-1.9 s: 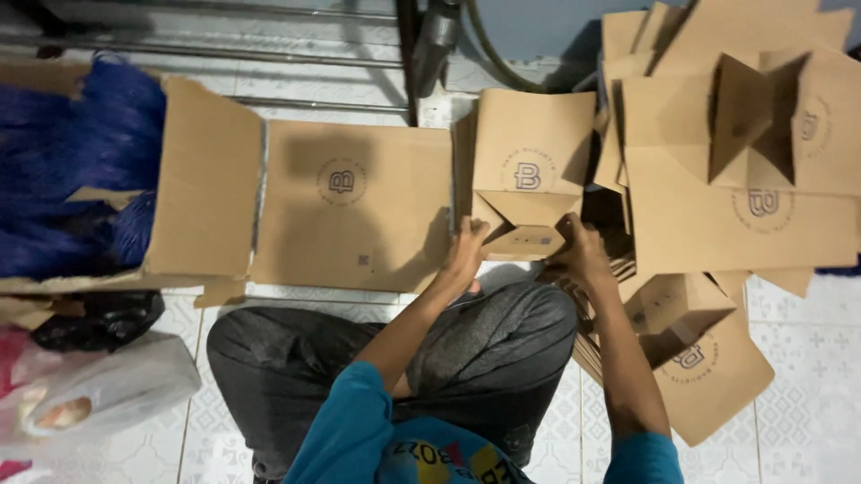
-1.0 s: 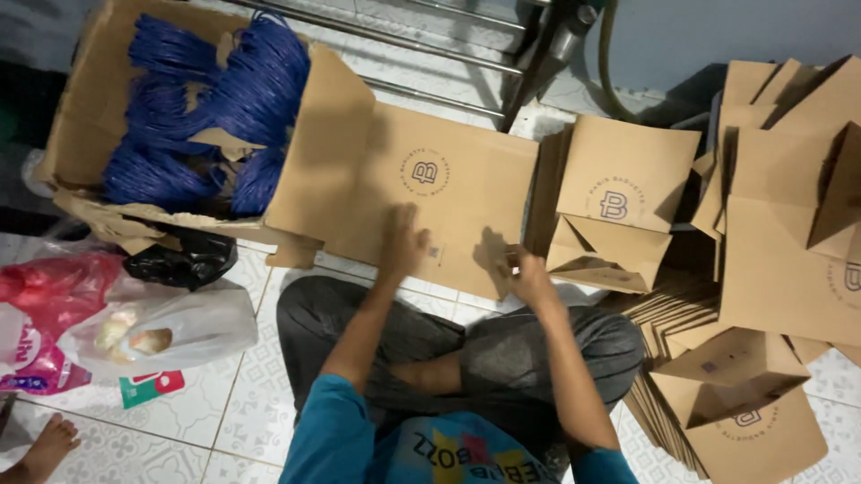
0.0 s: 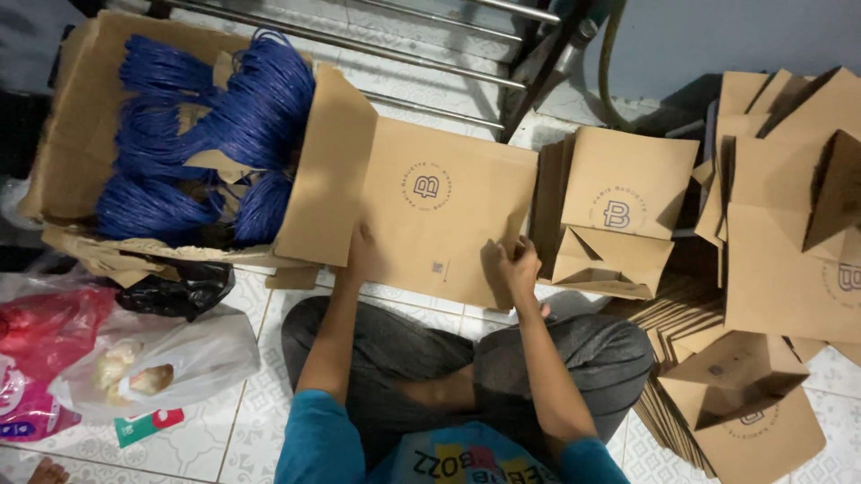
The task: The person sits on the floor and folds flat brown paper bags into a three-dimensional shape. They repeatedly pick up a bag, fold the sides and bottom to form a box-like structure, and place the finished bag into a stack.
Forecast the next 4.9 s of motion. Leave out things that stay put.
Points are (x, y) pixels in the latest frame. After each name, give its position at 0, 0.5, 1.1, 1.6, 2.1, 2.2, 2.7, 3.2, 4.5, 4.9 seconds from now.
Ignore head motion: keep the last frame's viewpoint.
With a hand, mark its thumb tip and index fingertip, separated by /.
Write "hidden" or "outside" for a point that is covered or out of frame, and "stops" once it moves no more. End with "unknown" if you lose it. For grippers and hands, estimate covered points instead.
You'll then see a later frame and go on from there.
brown paper bag with logo: (441, 212) (469, 201) (641, 243) (674, 240) (702, 211) (706, 216) (676, 187) (624, 232) (614, 266) (608, 267)
left hand: (361, 223)/(357, 214) (374, 231)/(358, 221) (517, 223)/(499, 215) (541, 226)/(519, 212) (566, 238)/(543, 208) (573, 239)/(545, 212) (526, 246)/(480, 187) (507, 253)/(502, 237) (576, 308)/(586, 305) (496, 286)/(510, 283)
right hand: (498, 246)/(518, 237) (560, 253)/(562, 258) (789, 337)/(774, 353) (790, 343)/(825, 340) (796, 337)/(807, 346) (796, 337)/(808, 345) (775, 327)/(844, 315) (676, 306)/(768, 266) (603, 341)/(602, 305) (732, 350)/(712, 329)

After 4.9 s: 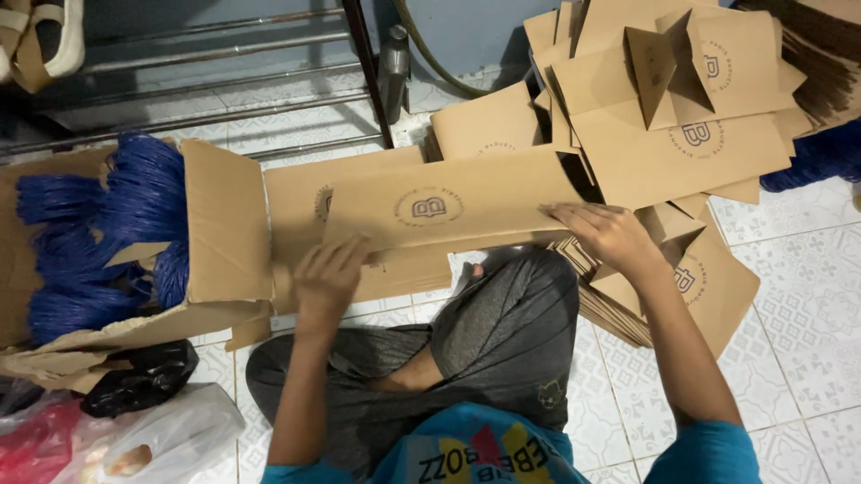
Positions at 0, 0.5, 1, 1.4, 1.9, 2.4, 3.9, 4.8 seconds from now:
brown paper bag with logo: (455, 202) (467, 207) (421, 225) (396, 245) (480, 141) (449, 195) (466, 207) (447, 238)
left hand: (363, 252)/(369, 243) (367, 230)/(340, 211) (392, 255)/(374, 225) (359, 287)/(343, 235) (361, 259)/(313, 218) (436, 246)/(440, 228) (354, 234)/(357, 231) (406, 267)/(418, 261)
right hand: (564, 222)/(547, 213) (583, 179)/(589, 181) (463, 335)/(459, 283) (480, 238)/(456, 250) (502, 202)/(534, 145) (467, 225)/(468, 219) (499, 211)/(503, 200) (509, 210)/(485, 203)

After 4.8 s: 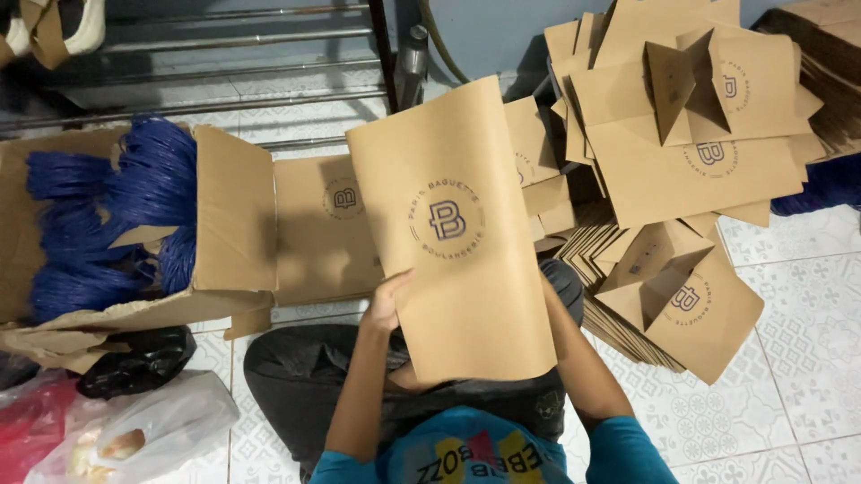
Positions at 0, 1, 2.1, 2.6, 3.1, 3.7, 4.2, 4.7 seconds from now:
brown paper bag with logo: (457, 239) (430, 214) (373, 219) (365, 217) (364, 226) (368, 225) (356, 221) (401, 155)
left hand: (413, 265)/(425, 260) (366, 248)/(361, 234) (361, 213)/(339, 203) (371, 228)/(348, 209) (361, 294)/(319, 255) (343, 269)/(321, 255) (291, 241)/(277, 239) (315, 283)/(321, 245)
right hand: (523, 215)/(499, 206) (497, 220)/(507, 192) (400, 237)/(412, 239) (337, 233)/(326, 222) (387, 178)/(382, 155) (340, 287)/(322, 264) (369, 265)/(366, 262) (471, 187)/(466, 195)

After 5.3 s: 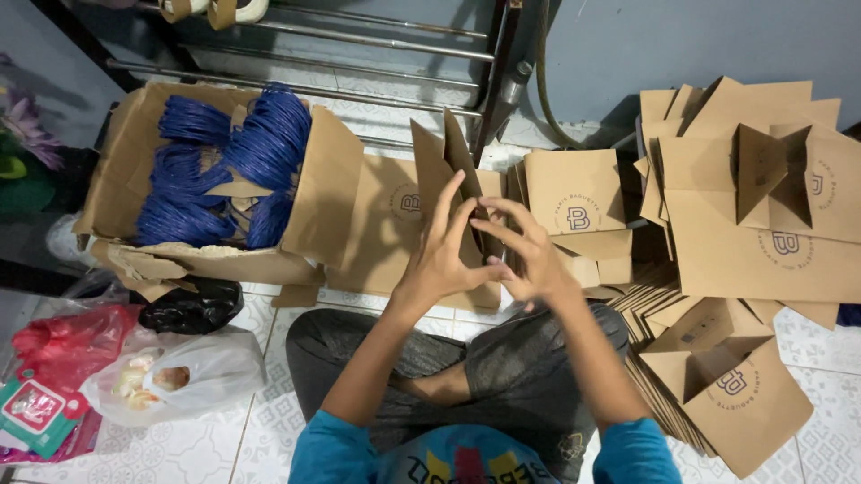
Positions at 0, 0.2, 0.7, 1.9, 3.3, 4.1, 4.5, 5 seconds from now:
brown paper bag with logo: (457, 202) (471, 199) (531, 216) (524, 229) (507, 217) stops
left hand: (513, 277)/(484, 200) (503, 251)/(485, 209) (503, 259)/(494, 249) (506, 264)/(509, 248) (500, 281)/(496, 273) (488, 234)/(495, 203) (479, 249)/(492, 242) (481, 247)/(479, 244)
right hand: (483, 258)/(470, 219) (499, 251)/(485, 196) (523, 261)/(528, 247) (562, 301)/(564, 276) (513, 281)/(517, 271) (555, 269)/(543, 255) (490, 263)/(498, 245) (484, 257)/(482, 247)

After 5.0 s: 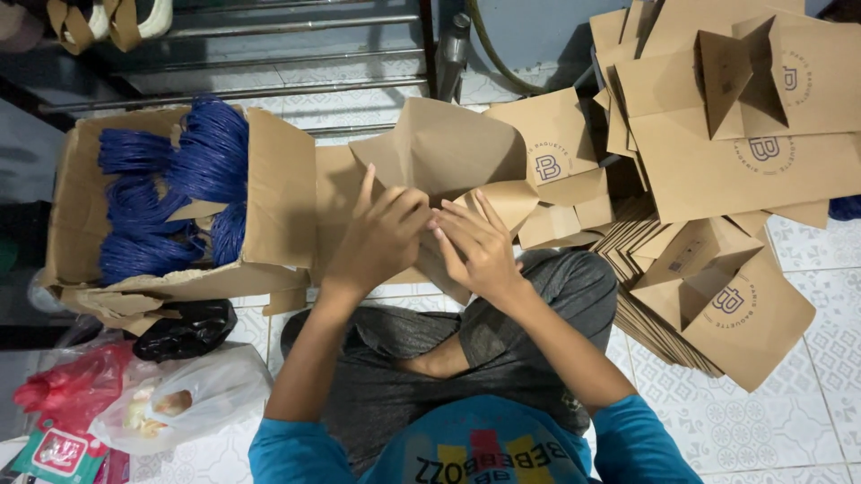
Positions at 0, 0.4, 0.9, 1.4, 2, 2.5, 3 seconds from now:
brown paper bag with logo: (444, 186) (424, 186) (467, 188) (486, 171) (487, 170) (476, 170) (478, 173)
left hand: (431, 220)/(428, 218) (429, 212)/(416, 209) (409, 215)/(402, 199) (453, 236)/(442, 212) (451, 231)/(453, 223) (462, 234)/(465, 227) (438, 231)/(432, 226)
right hand: (435, 230)/(431, 220) (466, 237)/(460, 227) (464, 245)/(463, 224) (478, 234)/(471, 222) (488, 226)/(495, 225) (485, 226)/(482, 213) (494, 225)/(489, 215)

